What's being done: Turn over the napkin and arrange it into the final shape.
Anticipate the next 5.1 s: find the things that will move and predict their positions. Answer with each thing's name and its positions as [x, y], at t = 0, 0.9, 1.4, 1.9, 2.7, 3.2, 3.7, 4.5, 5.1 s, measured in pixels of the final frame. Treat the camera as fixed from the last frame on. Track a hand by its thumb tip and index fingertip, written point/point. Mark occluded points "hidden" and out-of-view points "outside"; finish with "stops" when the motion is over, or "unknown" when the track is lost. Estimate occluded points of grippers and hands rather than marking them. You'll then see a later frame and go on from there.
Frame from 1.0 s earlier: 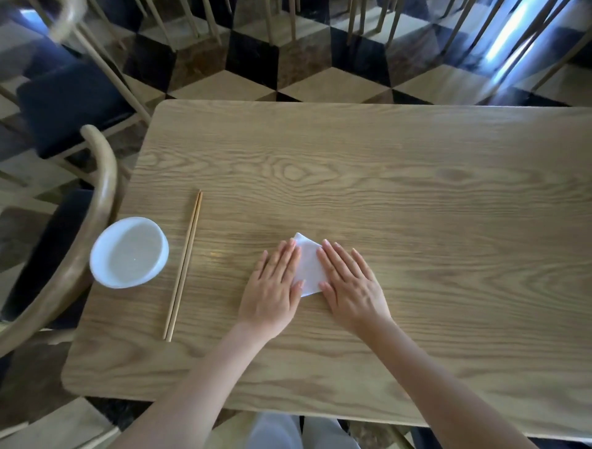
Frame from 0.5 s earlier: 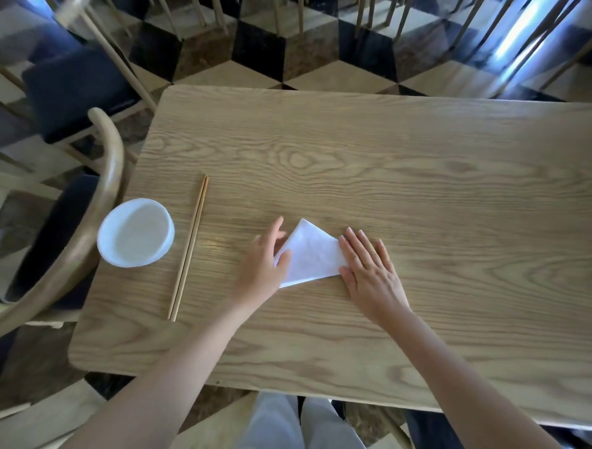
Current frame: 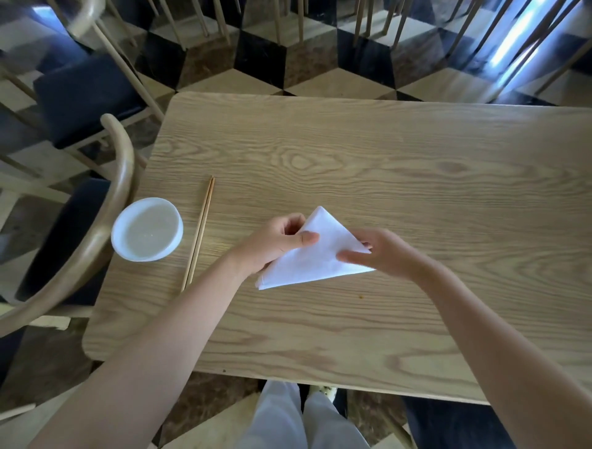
white folded cloth napkin: [316, 253] [353, 192] [307, 238] [303, 240] [303, 241] [307, 237] [287, 220] [247, 232] [256, 234]
left hand: [320, 235]/[305, 237] [307, 210]/[307, 212] [290, 253]/[294, 247] [275, 271]/[267, 247] [277, 271]/[266, 248] [285, 248]/[284, 243] [263, 252]/[259, 240] [248, 287]/[240, 274] [241, 284]/[234, 273]
right hand: [337, 256]/[334, 246] [371, 205]/[377, 207] [385, 259]/[376, 255] [353, 244]/[351, 231] [354, 229]/[353, 236] [342, 243]/[339, 232] [328, 216]/[321, 204] [265, 199]/[256, 187] [291, 208]/[288, 204]

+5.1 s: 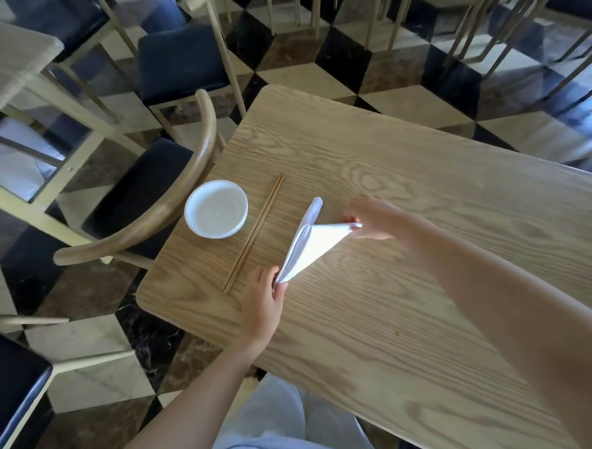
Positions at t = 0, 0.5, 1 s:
right hand: [350, 226]/[347, 221] [350, 203]/[345, 207] [300, 199]/[300, 197]

